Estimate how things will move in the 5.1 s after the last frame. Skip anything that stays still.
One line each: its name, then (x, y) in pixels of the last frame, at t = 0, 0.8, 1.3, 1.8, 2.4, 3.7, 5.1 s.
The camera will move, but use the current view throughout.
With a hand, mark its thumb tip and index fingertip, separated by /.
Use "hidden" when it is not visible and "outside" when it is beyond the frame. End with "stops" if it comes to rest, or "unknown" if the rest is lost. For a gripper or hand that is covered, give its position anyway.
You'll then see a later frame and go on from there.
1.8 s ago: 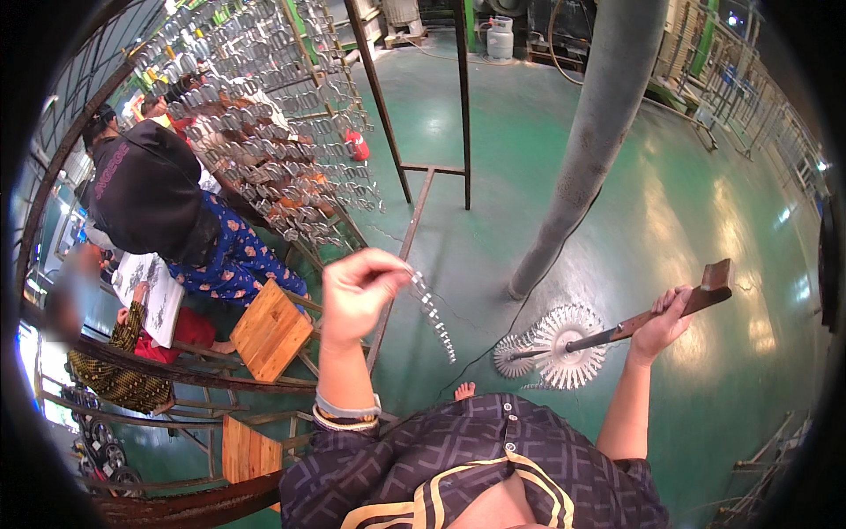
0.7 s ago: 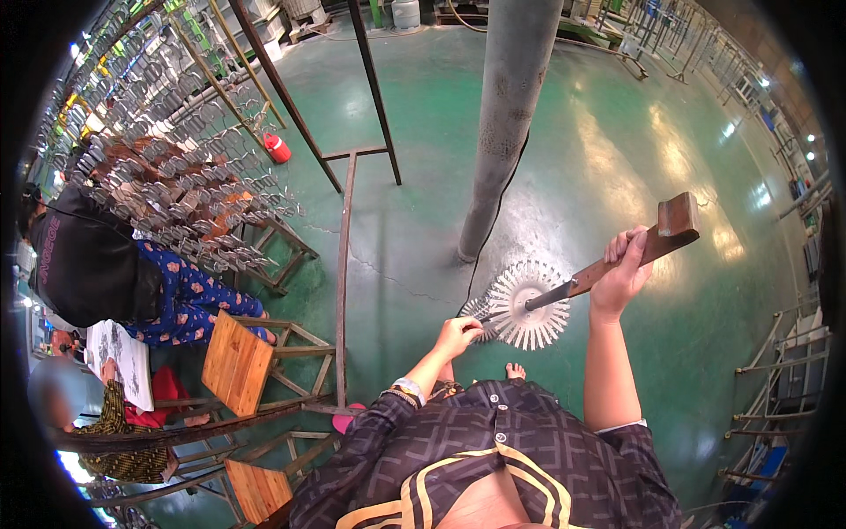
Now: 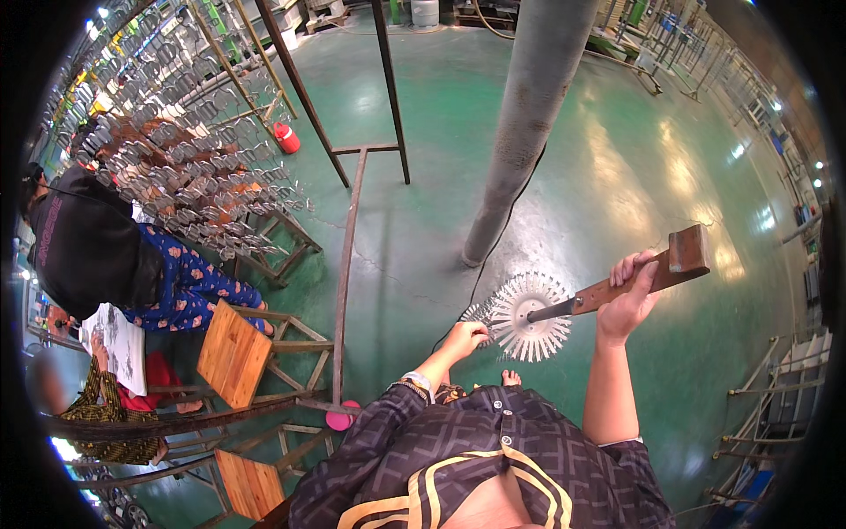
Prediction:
hooked metal rack with white spoked wheel: (543, 313) (545, 331) (549, 333) (550, 335) (544, 332) (559, 346) (562, 339)
string of metal buckles: hidden hidden hidden (126, 197) (300, 342) (486, 359) hidden
left hand: (485, 338)/(486, 333) (213, 209)/(209, 202) unknown
right hand: (653, 262)/(639, 261) (645, 253)/(633, 249) (638, 251)/(629, 242) (637, 257)/(631, 243) (635, 244)/(626, 255) (741, 189)/(714, 217) (706, 191)/(683, 222)

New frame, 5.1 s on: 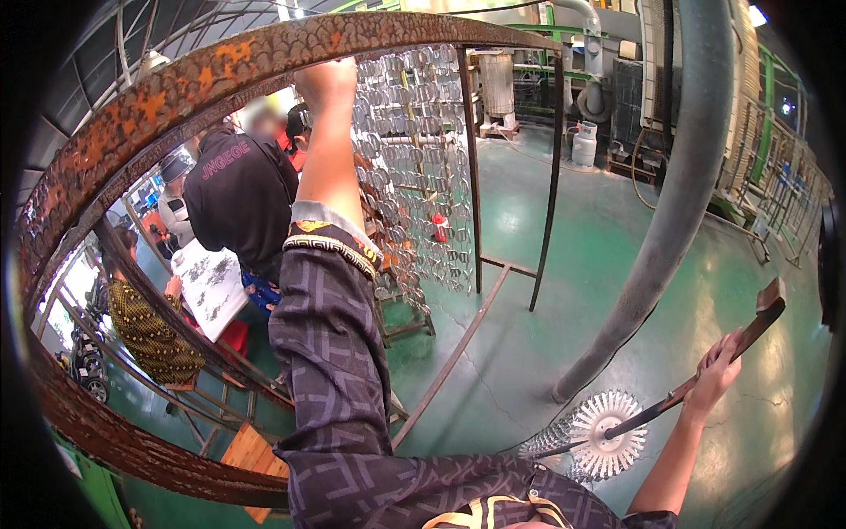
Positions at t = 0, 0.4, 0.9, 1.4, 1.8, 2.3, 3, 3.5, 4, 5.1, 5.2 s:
string of metal buckles: hidden hidden (386, 227) (481, 375) (528, 445) (546, 455) (551, 455) (548, 456) (554, 460) hidden hidden
left hand: (346, 46)/(332, 45) (340, 38)/(323, 36) (355, 105)/(350, 103) (465, 326)/(468, 323) (529, 429)/(534, 429) (555, 447)/(557, 443) (558, 445)/(563, 441) (554, 445)/(558, 443) (561, 451)/(563, 448) (332, 72)/(318, 71) (330, 69)/(317, 68)
right hand: (739, 332)/(722, 355) (737, 334)/(720, 358) (740, 332)/(724, 354) (752, 319)/(734, 350) unknown

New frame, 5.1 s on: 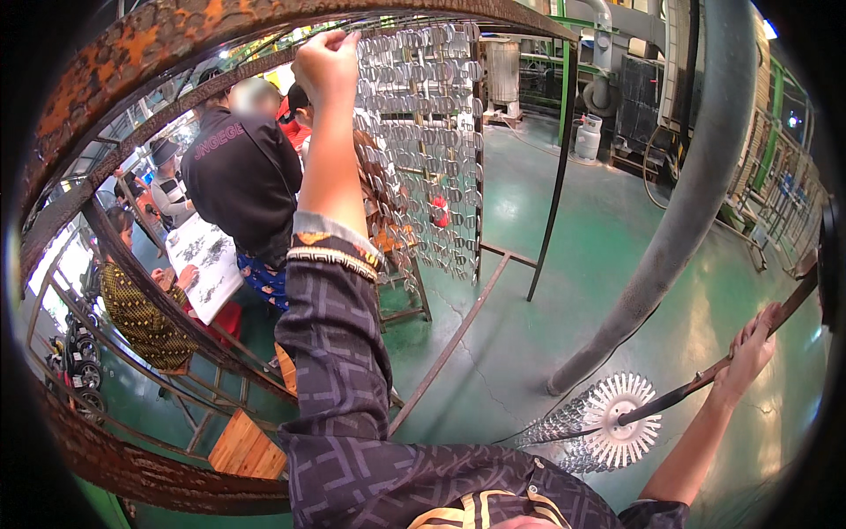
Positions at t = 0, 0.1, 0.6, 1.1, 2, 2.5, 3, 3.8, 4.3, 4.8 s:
string of metal buckles: hidden hidden (362, 175) (453, 279) (565, 451) (562, 439) hidden hidden hidden hidden
string of metal buckles: hidden hidden hidden hidden hidden hidden hidden (362, 163) (380, 204) (472, 347)
left hand: (354, 35)/(339, 34) (352, 32)/(337, 32) (334, 30)/(326, 28) (416, 170)/(413, 158) (569, 445)/(573, 441) (568, 430)/(570, 424) (320, 68)/(310, 68) (332, 28)/(324, 25) (340, 77)/(343, 73) (460, 284)/(457, 283)
right hand: (775, 303)/(758, 324) (774, 302)/(756, 326) (771, 302)/(753, 328) (777, 304)/(757, 327) (797, 307)/(766, 323) (791, 304)/(765, 312) stops

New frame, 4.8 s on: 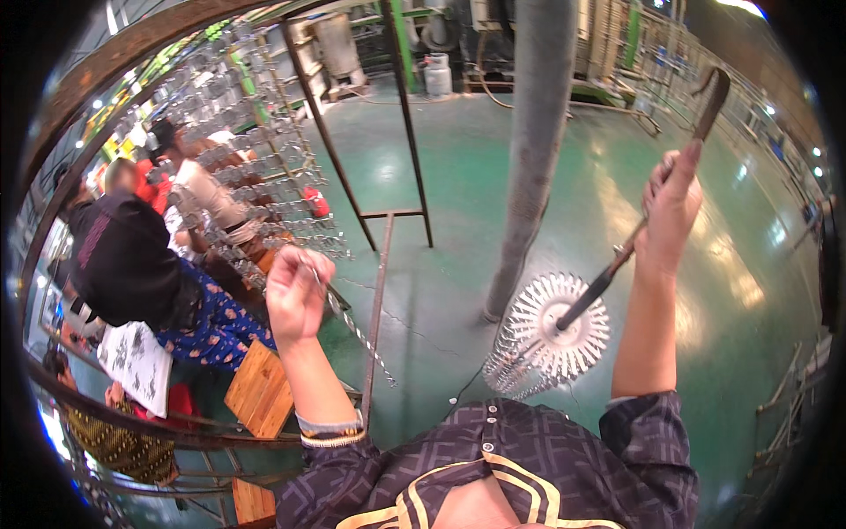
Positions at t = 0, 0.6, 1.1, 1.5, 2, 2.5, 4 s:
string of metal buckles: (349, 321) (499, 386) (513, 388) (521, 384) (518, 380) hidden hidden
left hand: (307, 267)/(307, 267) (500, 379)/(501, 377) (519, 376)/(520, 374) (524, 374)/(525, 373) (521, 376)/(523, 363) (206, 231)/(203, 227) (198, 194)/(199, 185)
right hand: (693, 142)/(666, 171) (713, 139)/(676, 168) (706, 131)/(683, 184) (700, 129)/(680, 182) (697, 130)/(676, 180) (698, 145)/(675, 162) (682, 147)/(664, 183)

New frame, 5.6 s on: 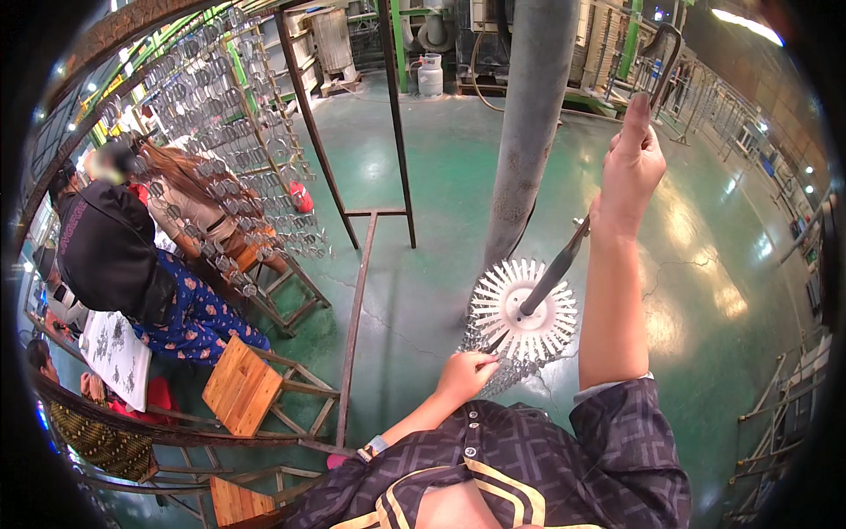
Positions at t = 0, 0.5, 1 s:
hooked metal rack with white spoked wheel: (538, 295) (558, 300) (552, 351)
left hand: (495, 365)/(493, 359) (562, 304)/(553, 271) (576, 327)/(564, 346)
right hand: (642, 99)/(623, 144) (661, 107)/(632, 149) (803, 248)/(712, 156)

